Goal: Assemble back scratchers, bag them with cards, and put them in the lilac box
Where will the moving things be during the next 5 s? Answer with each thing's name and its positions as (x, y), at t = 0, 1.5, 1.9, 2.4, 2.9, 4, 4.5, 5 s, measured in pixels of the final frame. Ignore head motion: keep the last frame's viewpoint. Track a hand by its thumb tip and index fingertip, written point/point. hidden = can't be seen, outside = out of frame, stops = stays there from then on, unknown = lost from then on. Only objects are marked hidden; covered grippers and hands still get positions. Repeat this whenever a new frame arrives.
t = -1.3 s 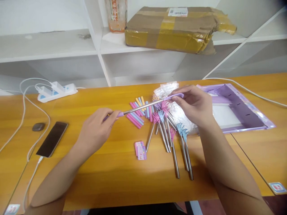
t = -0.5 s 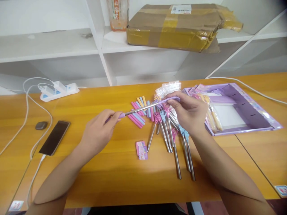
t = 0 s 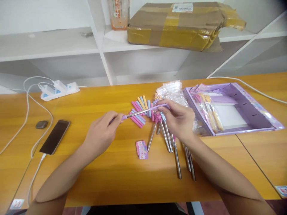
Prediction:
purple telescopic back scratcher: (143, 112) (143, 124) (141, 121) (156, 120) (157, 120) (135, 122) (141, 113) (150, 118)
left hand: (118, 120)/(122, 119) (126, 127)/(133, 124) (114, 123)/(120, 122) (92, 125)/(96, 121) (92, 125)/(95, 122) (120, 122)/(121, 124) (94, 112)/(94, 117) (80, 116)/(82, 120)
right hand: (160, 106)/(156, 108) (153, 124)/(146, 123) (168, 120)/(162, 122) (216, 118)/(215, 119) (221, 117)/(218, 115) (150, 123)/(144, 122) (190, 112)/(183, 113) (221, 118)/(218, 118)

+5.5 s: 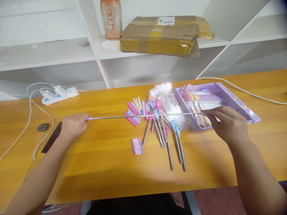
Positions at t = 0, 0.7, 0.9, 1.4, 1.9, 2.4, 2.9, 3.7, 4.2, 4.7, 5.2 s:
purple telescopic back scratcher: (146, 116) (135, 116) (135, 117) (134, 120) (140, 120) (142, 122) (141, 113) (135, 112) (129, 108) (125, 102) (135, 108)
clear plastic bag: hidden hidden hidden hidden hidden hidden hidden hidden (173, 105) (179, 102) (129, 104)
left hand: (86, 118)/(87, 122) (120, 116)/(122, 118) (119, 117)/(122, 118) (119, 121)/(121, 123) (74, 123)/(71, 129) (80, 124)/(77, 129) (104, 118)/(103, 122) (122, 116)/(123, 118) (122, 113)/(122, 110) (121, 113)/(125, 112) (138, 124)/(138, 125)
right hand: (202, 113)/(199, 113) (146, 117)/(141, 117) (144, 117)/(141, 119) (144, 120)/(140, 120) (205, 117)/(201, 118) (200, 118)/(198, 118) (175, 109)/(171, 111) (171, 103)/(176, 104) (168, 106)/(176, 103) (178, 95)/(178, 95) (143, 102)/(143, 105)

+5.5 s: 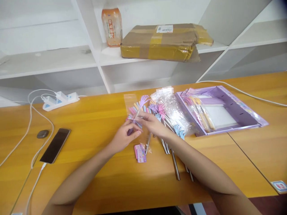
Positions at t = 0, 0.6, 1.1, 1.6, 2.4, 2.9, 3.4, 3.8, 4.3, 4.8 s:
purple telescopic back scratcher: (137, 114) (135, 119) (137, 117) (130, 118) (121, 116) (114, 110) (120, 115) (119, 112) (121, 113) (122, 112)
clear plastic bag: (136, 119) (112, 109) (113, 111) (122, 115) (120, 115) (112, 109) (120, 116) (113, 105) (117, 108) (118, 106)
left hand: (141, 131)/(141, 132) (107, 106)/(107, 108) (110, 107)/(111, 110) (120, 112)/(119, 113) (131, 120)/(132, 121) (126, 117)/(127, 117) (123, 115)/(127, 118) (134, 125)/(135, 123) (136, 130)/(135, 126) (133, 133)/(133, 127)
right hand: (134, 118)/(135, 121) (142, 124)/(142, 123) (141, 122)/(143, 120) (138, 129)/(139, 121) (132, 130)/(139, 117) (137, 126)/(139, 122) (142, 130)/(141, 133) (137, 123)/(137, 123) (134, 126)/(138, 125) (131, 128)/(137, 127)

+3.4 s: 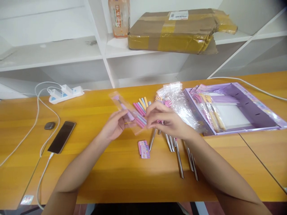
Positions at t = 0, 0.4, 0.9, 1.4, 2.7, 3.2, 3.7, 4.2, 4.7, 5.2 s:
purple telescopic back scratcher: (125, 109) (125, 107) (126, 108) (128, 106) (121, 141) (123, 143) (124, 146) (127, 151) stops
clear plastic bag: (125, 110) (118, 99) (122, 102) (124, 100) (121, 137) (123, 142) (124, 146) (127, 151) stops
pink and purple printed card: (145, 149) (145, 149) (145, 149) (145, 149) (145, 149) (146, 145) (146, 141) (141, 117) (141, 117) (139, 119)
left hand: (129, 110)/(132, 113) (140, 121)/(141, 119) (142, 126)/(140, 122) (139, 129)/(138, 122) (122, 105)/(121, 110) (126, 107)/(125, 113) (129, 109)/(129, 115) (140, 121)/(141, 122) (142, 125)/(143, 122) (142, 124)/(142, 123)
right hand: (148, 126)/(147, 129) (143, 118)/(143, 119) (140, 121)/(143, 120) (137, 124)/(142, 123) (147, 144)/(147, 142) (150, 143)/(147, 139) (148, 142)/(152, 142) (145, 115)/(146, 121) (143, 116)/(141, 115) (142, 121)/(138, 115)

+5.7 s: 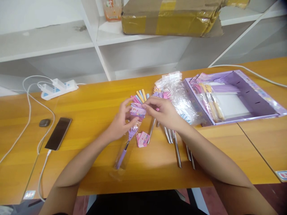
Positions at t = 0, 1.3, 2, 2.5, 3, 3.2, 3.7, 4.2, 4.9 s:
purple telescopic back scratcher: (127, 145) (127, 143) (132, 127) (248, 62) (202, 94) hidden hidden hidden hidden
clear plastic bag: (127, 145) (127, 143) (131, 126) (252, 55) (201, 92) hidden hidden hidden hidden
pink and purple printed card: (138, 110) (138, 115) (120, 102) (279, 11) (194, 78) hidden hidden hidden hidden
pink telescopic back scratcher: hidden hidden (172, 107) (172, 107) (172, 107) (172, 107) (172, 107) (172, 107) (184, 94)
pink handle grip: (135, 115) (135, 115) (135, 115) (135, 115) (135, 115) (135, 115) (135, 115) (132, 117) (124, 108)
left hand: (139, 118)/(137, 103) (136, 114)/(134, 115) (111, 94)/(117, 100) (107, 95)/(111, 100) (116, 101)/(117, 105) (122, 108)/(123, 108) (129, 115)/(134, 114) (132, 115)/(132, 115) (124, 112)/(125, 109)
right hand: (142, 105)/(145, 112) (135, 116)/(138, 119) (128, 135)/(134, 134) (233, 80)/(234, 86) (201, 90)/(204, 95) (188, 88)/(188, 93) (172, 95)/(174, 97) (173, 97)/(172, 99) (200, 79)/(195, 75)

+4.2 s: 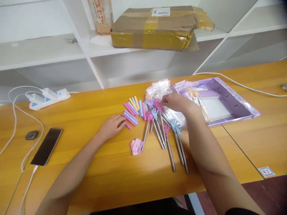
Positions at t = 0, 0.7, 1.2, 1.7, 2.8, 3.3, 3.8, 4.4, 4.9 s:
pink telescopic back scratcher: (163, 113) (172, 101) (171, 86) (159, 91) (146, 101) (137, 108) (133, 109) (128, 120) (143, 123)
pink handle grip: (126, 124) (118, 116) (121, 121) (118, 119) (119, 117) (120, 118) (112, 117) (113, 122) (75, 135)
left hand: (125, 123)/(126, 122) (118, 120)/(119, 117) (122, 123)/(123, 123) (119, 121)/(122, 118) (117, 121)/(122, 117) (117, 122)/(122, 120) (112, 120)/(115, 115) (114, 125)/(118, 120) (70, 137)/(77, 131)
right hand: (163, 103)/(163, 106) (184, 88)/(179, 85) (191, 68)/(191, 76) (174, 75)/(177, 82) (154, 95)/(155, 93) (137, 103)/(139, 103) (146, 105)/(139, 105) (138, 117)/(132, 122) (205, 111)/(209, 112)

